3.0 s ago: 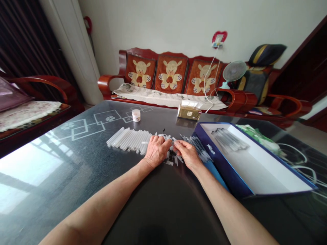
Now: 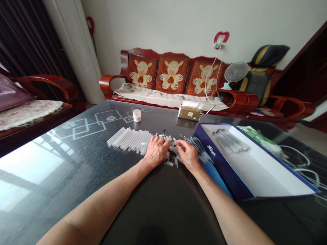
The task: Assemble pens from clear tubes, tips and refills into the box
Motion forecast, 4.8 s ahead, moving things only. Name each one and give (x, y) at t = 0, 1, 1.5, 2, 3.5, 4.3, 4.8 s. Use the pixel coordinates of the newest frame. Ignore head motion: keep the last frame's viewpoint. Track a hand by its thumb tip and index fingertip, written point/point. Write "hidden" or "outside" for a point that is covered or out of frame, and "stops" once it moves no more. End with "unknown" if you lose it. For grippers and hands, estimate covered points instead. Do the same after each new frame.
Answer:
translucent pen tube: (157, 144) (154, 143) (156, 142) (170, 136) (174, 142) (166, 140) (166, 139)
thin pen refill: hidden (172, 143) (196, 140) hidden hidden hidden hidden
left hand: (168, 145)/(171, 142) (171, 146)/(169, 144) (167, 145)/(173, 140) (174, 152)/(183, 150) (177, 148)/(177, 142) (169, 138)/(167, 148) (167, 139)/(168, 145)
right hand: (177, 145)/(175, 143) (176, 147)/(173, 142) (197, 142)/(195, 141) (186, 139)/(184, 136) (181, 138)/(181, 139) (185, 143)/(186, 139) (184, 145)/(181, 142)

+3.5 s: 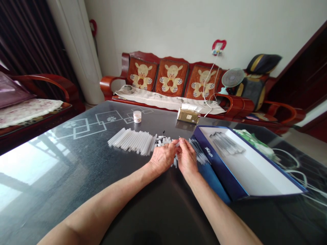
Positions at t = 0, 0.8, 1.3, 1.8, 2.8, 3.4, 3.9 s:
translucent pen tube: (173, 143) (166, 141) (166, 140) (129, 123) hidden hidden hidden
left hand: (176, 148)/(176, 143) (169, 139)/(167, 149) (167, 140)/(168, 146) (132, 125)/(133, 126) (159, 138)/(159, 142) (171, 144)/(170, 145) (172, 144)/(171, 145)
right hand: (181, 139)/(180, 140) (183, 144)/(184, 141) (183, 146)/(180, 143) (183, 145)/(180, 144) (184, 145)/(180, 144) (202, 132)/(197, 129) (219, 151)/(221, 152)

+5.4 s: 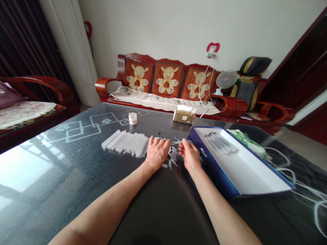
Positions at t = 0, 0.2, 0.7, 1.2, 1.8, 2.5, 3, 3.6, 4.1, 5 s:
translucent pen tube: (175, 143) (160, 146) (158, 146) (158, 147) (158, 147) (158, 147) (158, 147) (155, 147) (155, 147) (151, 146)
right hand: (182, 139)/(182, 143) (177, 140)/(177, 145) (175, 144)/(174, 142) (175, 143)/(174, 143) (175, 143)/(174, 144) (175, 144)/(174, 143) (176, 142)/(174, 144) (176, 144)/(177, 143) (175, 147)/(173, 146) (176, 146)/(173, 143)

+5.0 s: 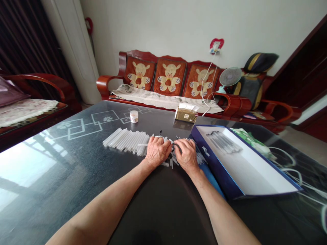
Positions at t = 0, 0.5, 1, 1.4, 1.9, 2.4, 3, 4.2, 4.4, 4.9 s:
translucent pen tube: (153, 144) (162, 134) (182, 143) (173, 142) (173, 143) (177, 144) (175, 143) (134, 128) (120, 131) hidden
thin pen refill: (173, 144) (190, 144) hidden hidden hidden hidden hidden hidden hidden hidden
left hand: (171, 145)/(168, 145) (170, 145)/(175, 144) (174, 150)/(180, 150) (171, 145)/(173, 142) (173, 145)/(170, 147) (180, 142)/(178, 149) (176, 145)/(175, 150) (139, 127)/(139, 128) (126, 130)/(126, 131) (151, 138)/(152, 139)
right hand: (177, 145)/(175, 141) (194, 146)/(188, 141) (192, 136)/(190, 136) (181, 139)/(182, 139) (179, 139)/(180, 138) (184, 137)/(183, 134) (188, 136)/(186, 137) (180, 146)/(179, 149) stops

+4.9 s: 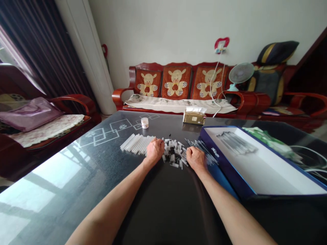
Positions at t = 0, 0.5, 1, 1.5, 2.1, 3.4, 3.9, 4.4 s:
translucent pen tube: hidden hidden (227, 141) (184, 139) (177, 143) (169, 148) stops
left hand: (160, 141)/(161, 143) (168, 144)/(169, 144) (171, 145)/(172, 145) (174, 140)/(176, 140) (179, 143)/(180, 141) (180, 149)/(178, 147) stops
right hand: (189, 148)/(188, 152) (200, 136)/(196, 135) (227, 143)/(230, 148) (183, 144)/(181, 144) (190, 143)/(187, 143) (186, 145)/(185, 147) stops

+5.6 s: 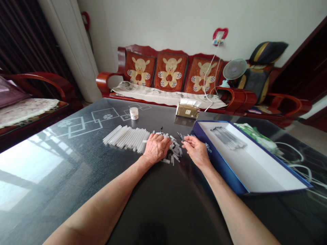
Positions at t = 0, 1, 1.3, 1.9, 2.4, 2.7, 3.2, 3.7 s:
translucent pen tube: (158, 142) (160, 143) (153, 142) (154, 139) (156, 126) (167, 132) (173, 141) (174, 141)
thin pen refill: hidden hidden (194, 138) (185, 141) (193, 138) hidden hidden hidden
left hand: (171, 143)/(168, 142) (172, 145)/(173, 141) (171, 143)/(167, 143) (167, 140)/(171, 137) (156, 120)/(155, 116) (157, 123)/(154, 124) (175, 144)/(174, 148) (174, 144)/(174, 142)
right hand: (183, 142)/(183, 141) (178, 143)/(177, 144) (193, 138)/(194, 134) (187, 143)/(183, 142) (196, 141)/(193, 141) (186, 133)/(181, 137) (183, 135)/(184, 135) (183, 134)/(181, 136)

